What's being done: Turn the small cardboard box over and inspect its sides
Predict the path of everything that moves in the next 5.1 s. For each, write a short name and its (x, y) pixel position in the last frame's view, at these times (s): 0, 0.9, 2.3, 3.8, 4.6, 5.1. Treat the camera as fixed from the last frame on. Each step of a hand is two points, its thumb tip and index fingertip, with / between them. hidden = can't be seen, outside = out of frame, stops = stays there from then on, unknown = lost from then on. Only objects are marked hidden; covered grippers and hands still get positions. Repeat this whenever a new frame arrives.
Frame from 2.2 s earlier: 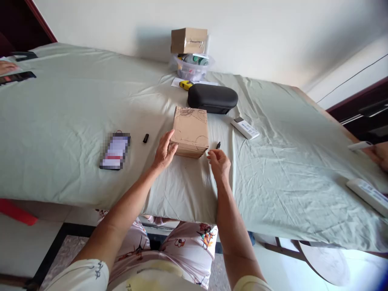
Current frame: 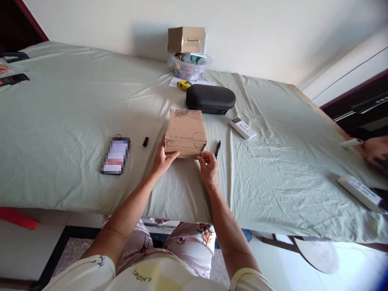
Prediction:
small cardboard box with pen scribbles: (186, 133) (181, 130) (182, 131) (190, 132) (191, 140) (184, 135)
left hand: (177, 151)/(169, 138) (181, 154)/(169, 139) (172, 152)/(176, 143) (171, 147)/(170, 136) (175, 151)/(178, 144) (166, 146)/(169, 139)
right hand: (198, 156)/(200, 154) (186, 157)/(195, 149) (200, 153)/(200, 146) (184, 159)/(185, 162) (206, 156)/(207, 145) (200, 155)/(200, 145)

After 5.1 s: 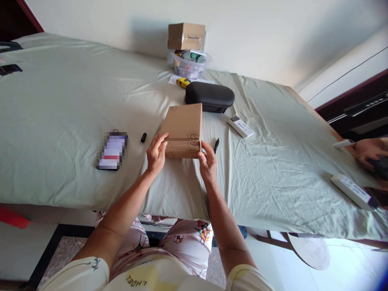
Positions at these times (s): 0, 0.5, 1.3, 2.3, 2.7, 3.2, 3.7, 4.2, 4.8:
small cardboard box with pen scribbles: (183, 131) (185, 131) (184, 133) (192, 139) (186, 137) (183, 139) (189, 135) (189, 135) (187, 132)
left hand: (165, 141)/(168, 135) (170, 143)/(166, 133) (183, 156)/(169, 132) (175, 152)/(179, 150) (163, 142)/(165, 138) (169, 142)/(168, 132) (185, 158)/(183, 142) (184, 156)/(182, 143) (175, 148)/(177, 140)
right hand: (199, 151)/(199, 142) (192, 152)/(199, 145) (184, 160)/(187, 152) (218, 147)/(218, 143) (211, 149)/(211, 156) (196, 160)/(197, 167) (185, 161)/(182, 161) (190, 154)/(190, 150) (206, 148)/(204, 150)

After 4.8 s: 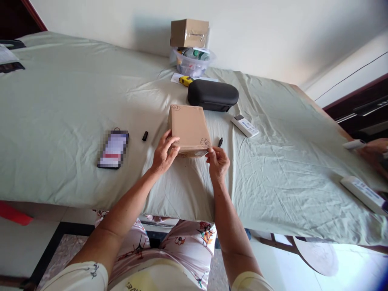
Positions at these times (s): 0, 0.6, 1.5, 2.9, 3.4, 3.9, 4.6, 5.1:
small cardboard box with pen scribbles: (189, 131) (184, 127) (199, 130) (195, 139) (182, 135) (186, 132) (191, 134) (190, 132)
left hand: (177, 147)/(178, 139) (167, 140)/(167, 134) (192, 159)/(172, 133) (171, 149)/(165, 124) (155, 135)/(153, 122) (167, 138)/(162, 124) (184, 154)/(162, 127) (181, 150)/(160, 125)
right hand: (209, 147)/(207, 149) (200, 150)/(201, 147) (197, 158)/(199, 153) (232, 147)/(223, 153) (209, 148)/(205, 146) (213, 148)/(210, 145) (190, 153)/(216, 141) (201, 149)/(211, 143)

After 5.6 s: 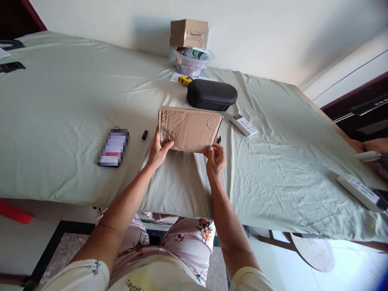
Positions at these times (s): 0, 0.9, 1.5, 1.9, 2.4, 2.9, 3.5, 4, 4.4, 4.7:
small cardboard box with pen scribbles: (189, 130) (189, 132) (193, 133) (194, 132) (190, 133) (192, 138) (185, 136) (184, 135) stops
left hand: (173, 140)/(160, 122) (162, 135)/(162, 125) (167, 137)/(165, 125) (166, 136)/(166, 125) (172, 140)/(162, 125) (175, 145)/(165, 127) (170, 138)/(162, 128) stops
right hand: (210, 146)/(210, 145) (206, 147)/(206, 148) (212, 146)/(210, 148) (213, 146)/(211, 147) (206, 146)/(207, 151) (216, 145)/(224, 131) (210, 143)/(215, 131) (206, 145)/(212, 132) (218, 143)/(216, 133) (211, 150)/(212, 146)

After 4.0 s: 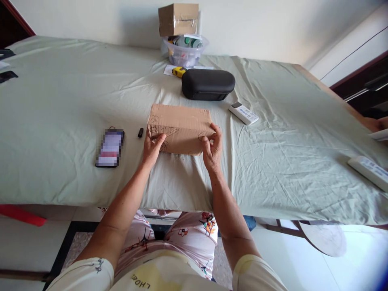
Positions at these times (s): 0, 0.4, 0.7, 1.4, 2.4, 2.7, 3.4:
black marker pen: hidden hidden (216, 135) (237, 140) (225, 149) (228, 148) (219, 141)
left hand: (165, 134)/(158, 124) (164, 134)/(157, 122) (165, 135)/(155, 120) (162, 134)/(156, 121) (162, 134)/(155, 120) (162, 135)/(155, 119) (154, 130)/(150, 124)
right hand: (202, 137)/(208, 123) (215, 135)/(213, 124) (210, 142)/(212, 138) (241, 143)/(240, 139) (223, 148)/(219, 145) (227, 145)/(224, 144) (210, 147)/(215, 139)

